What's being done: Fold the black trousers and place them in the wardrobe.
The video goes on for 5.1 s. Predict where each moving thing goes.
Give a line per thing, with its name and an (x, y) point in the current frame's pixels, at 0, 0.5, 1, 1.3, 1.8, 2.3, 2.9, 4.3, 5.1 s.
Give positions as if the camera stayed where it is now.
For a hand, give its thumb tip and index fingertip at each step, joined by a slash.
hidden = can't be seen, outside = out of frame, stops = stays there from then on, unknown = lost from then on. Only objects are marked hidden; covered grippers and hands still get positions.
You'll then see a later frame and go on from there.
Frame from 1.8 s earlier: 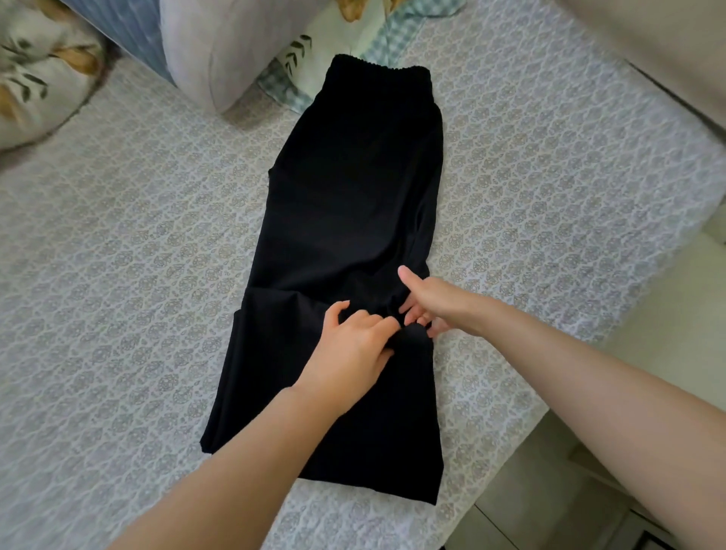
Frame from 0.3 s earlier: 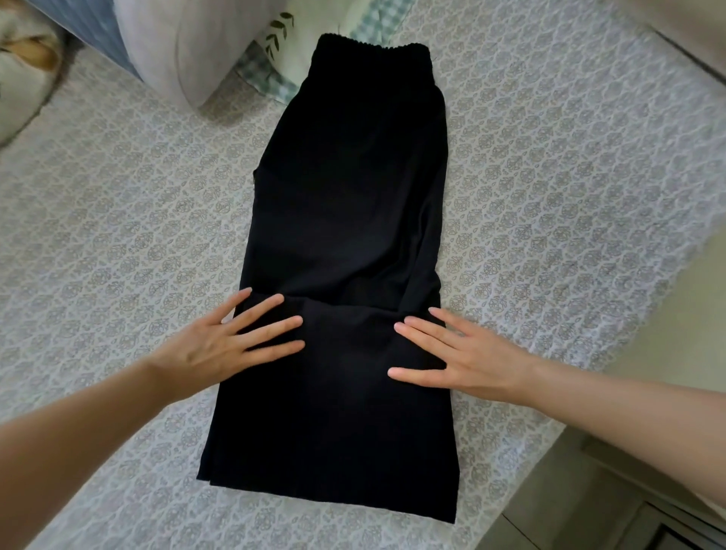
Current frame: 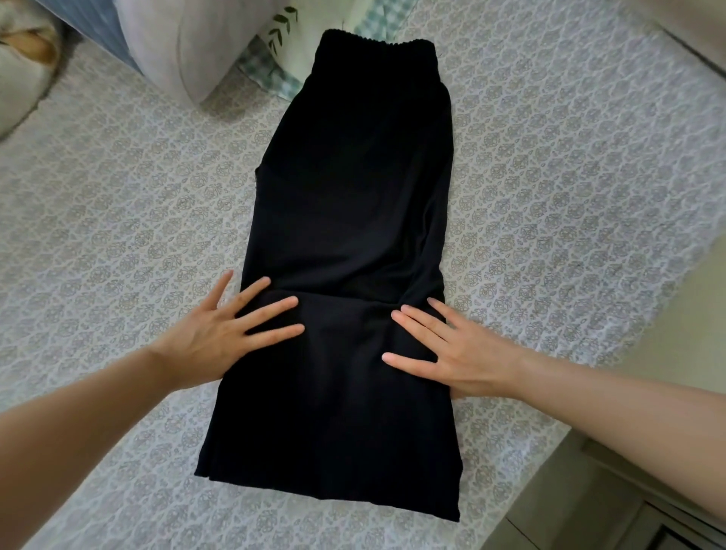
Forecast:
black trousers with elastic waistband: (345, 276) (345, 291) (358, 289) (359, 284) (354, 288) (351, 286) (355, 279) (349, 315) (336, 302)
left hand: (234, 347)/(297, 318) (256, 357)/(298, 322) (265, 371)/(273, 381) (272, 364)/(281, 361) (264, 377)/(267, 372) (254, 336)/(243, 337) (243, 318)/(303, 287) (249, 346)/(266, 358) (271, 321)/(239, 285)
right hand: (429, 364)/(386, 341) (447, 385)/(386, 351) (461, 340)/(443, 350) (453, 330)/(443, 325) (465, 335)/(469, 354) (449, 322)/(467, 281) (476, 276)/(406, 292) (438, 291)/(428, 308) (411, 265)/(435, 220)

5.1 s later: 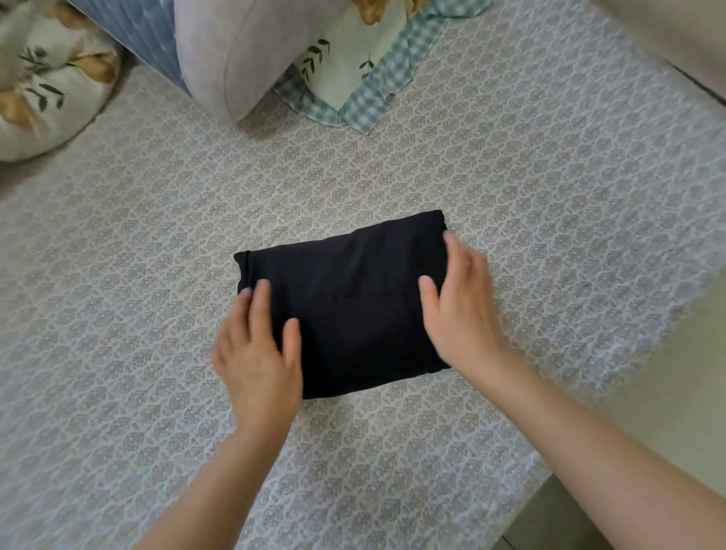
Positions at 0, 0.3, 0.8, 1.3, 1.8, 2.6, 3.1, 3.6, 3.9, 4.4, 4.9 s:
black trousers with elastic waistband: (352, 306) (349, 303) (346, 313) (358, 367) hidden hidden hidden hidden hidden hidden hidden
left hand: (291, 321)/(264, 286) (315, 299)/(283, 266) (282, 313)/(274, 321) (276, 349)/(249, 333) outside unknown
right hand: (423, 276)/(447, 235) (405, 279)/(412, 239) (415, 284)/(446, 253) (448, 314)/(467, 287) outside unknown

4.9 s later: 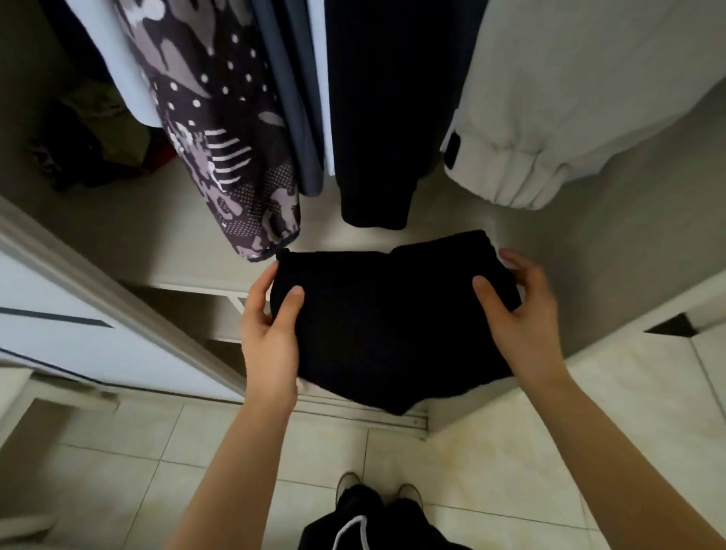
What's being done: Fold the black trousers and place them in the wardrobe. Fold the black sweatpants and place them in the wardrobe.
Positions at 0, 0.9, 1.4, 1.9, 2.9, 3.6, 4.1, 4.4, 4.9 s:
black trousers with elastic waistband: (391, 320) (394, 274) (402, 260) (417, 247) (440, 263) hidden hidden hidden hidden
left hand: (297, 287)/(281, 259) (331, 295)/(302, 304) (353, 278)/(329, 274) (365, 272)/(333, 257) (331, 518)/(304, 492) outside outside outside outside
right hand: (480, 278)/(497, 253) (471, 288)/(486, 261) (434, 326)/(417, 277) (435, 316)/(431, 271) (352, 450)/(325, 415) outside outside outside outside

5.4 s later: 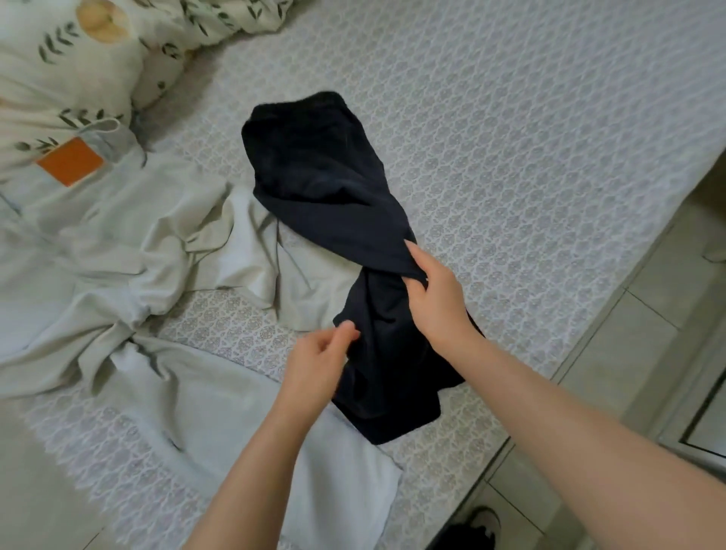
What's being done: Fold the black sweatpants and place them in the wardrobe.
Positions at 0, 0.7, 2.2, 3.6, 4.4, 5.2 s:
black sweatpants with white drawstring: (369, 261) (423, 326) outside outside outside outside
left hand: (354, 324)/(361, 348) (466, 309)/(452, 278) unknown
right hand: (407, 271)/(404, 237) (581, 527)/(583, 429) unknown

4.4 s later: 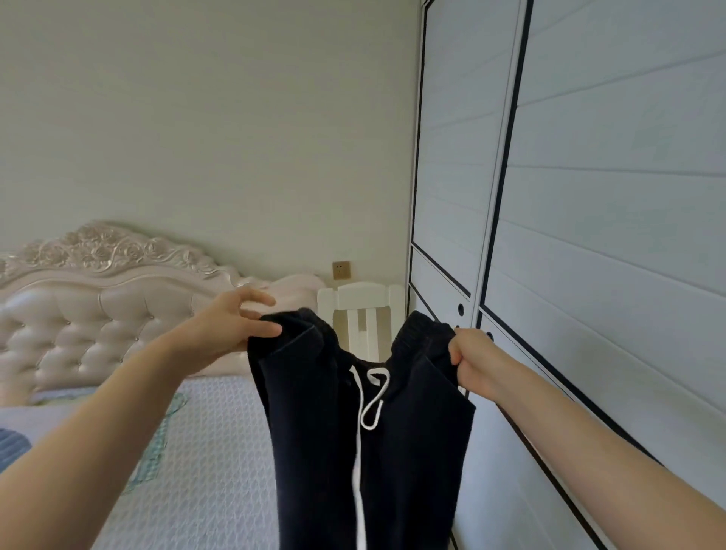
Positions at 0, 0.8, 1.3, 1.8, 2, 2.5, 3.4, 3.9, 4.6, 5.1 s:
black sweatpants with white drawstring: (361, 454) (372, 401) (364, 324) (360, 289) (360, 269) (321, 230) (211, 386) (207, 440) (211, 424) (222, 444)
left hand: (277, 332)/(275, 310) (284, 335)/(284, 319) (261, 262)/(269, 255) (270, 226)/(266, 208) (262, 184)/(261, 166) (180, 88)/(190, 44) (94, 354)/(97, 335) (113, 434)/(119, 421) (136, 398)/(135, 398) (151, 436)/(149, 440)
right hand: (453, 363)/(453, 348) (443, 321)/(424, 313) (441, 240)/(436, 231) (435, 187)/(442, 189) (445, 157)/(446, 149) (409, 111)/(405, 102) (258, 299)/(259, 307) (238, 358)/(244, 364) (232, 348)/(239, 353) (241, 381)/(249, 382)

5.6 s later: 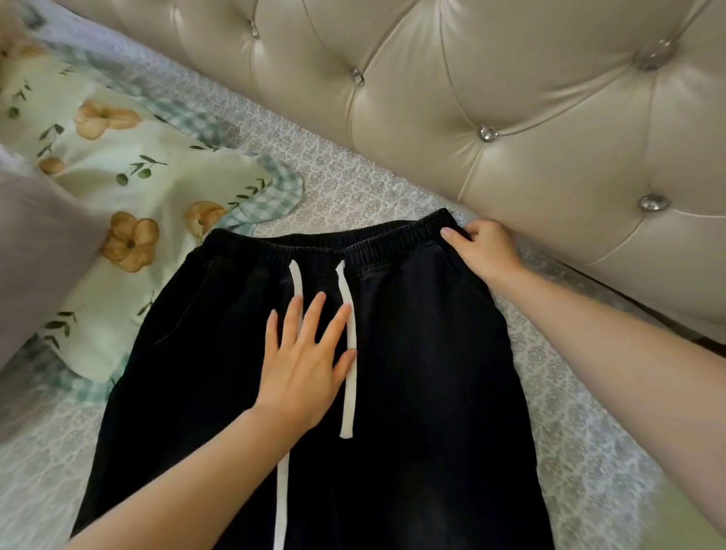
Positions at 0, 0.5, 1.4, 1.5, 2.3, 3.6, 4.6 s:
black sweatpants with white drawstring: (323, 425) (336, 453) (241, 529) (246, 524) (186, 510) (183, 527) outside
left hand: (349, 346)/(340, 307) (352, 341)/(335, 294) (344, 445)/(312, 390) (357, 452)/(340, 404) (79, 444)/(52, 448) (93, 529)/outside outside
right hand: (444, 227)/(466, 247) (491, 316)/(480, 335) (312, 376)/(260, 348) (311, 369)/(262, 354) (192, 317)/(181, 317) (194, 357)/(169, 311) outside

